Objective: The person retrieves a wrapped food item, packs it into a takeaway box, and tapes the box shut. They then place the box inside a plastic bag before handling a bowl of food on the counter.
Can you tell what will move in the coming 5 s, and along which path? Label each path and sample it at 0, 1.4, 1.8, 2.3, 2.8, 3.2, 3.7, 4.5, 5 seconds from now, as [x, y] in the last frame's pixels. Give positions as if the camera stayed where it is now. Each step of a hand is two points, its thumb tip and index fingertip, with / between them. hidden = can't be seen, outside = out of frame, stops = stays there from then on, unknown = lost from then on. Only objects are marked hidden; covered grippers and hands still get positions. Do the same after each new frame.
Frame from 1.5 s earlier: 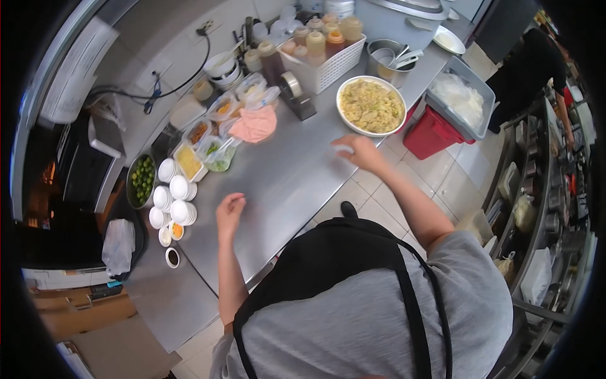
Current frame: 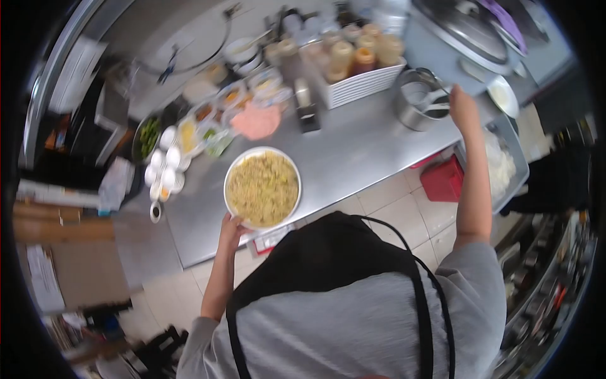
white bowl of yellow food: [262, 188] [234, 196] [238, 196] [242, 194] [242, 195] [243, 194] [250, 197] [249, 198] [258, 194]
metal fork: hidden [250, 165] [251, 168] [253, 174] [262, 198] [265, 176] [277, 170] [258, 163] hidden
left hand: [242, 214]/[241, 205] [224, 211]/[226, 202] [215, 203]/[218, 198] [225, 204]/[224, 195] [224, 203]/[224, 195] [224, 203]/[224, 195] [246, 217]/[241, 210] stops
right hand: [452, 93]/[452, 88] [264, 170]/[253, 164] [277, 171]/[266, 161] [283, 192]/[269, 181] [292, 208]/[275, 201] [293, 190]/[279, 181] [301, 187]/[288, 176] [281, 175]/[270, 168] [385, 123]/[380, 109]

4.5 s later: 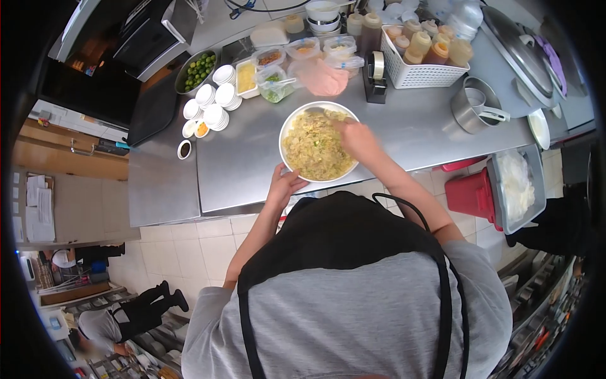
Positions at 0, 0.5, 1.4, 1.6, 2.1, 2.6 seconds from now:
white bowl of yellow food: [320, 142] [323, 142] [297, 153] [290, 155] stops
pink cloth: [323, 79] [323, 79] [317, 77] [342, 88] [295, 109] [326, 128]
left hand: [297, 168]/[292, 160] [299, 166]/[294, 160] [263, 164]/[258, 155] [252, 154]/[250, 150] [253, 134]/[255, 133] [253, 135]/[254, 131]
right hand: [347, 133]/[336, 123] [457, 110]/[455, 97] [332, 80]/[333, 79] [356, 66]/[355, 68] [283, 110]/[286, 109] [308, 115]/[310, 111]

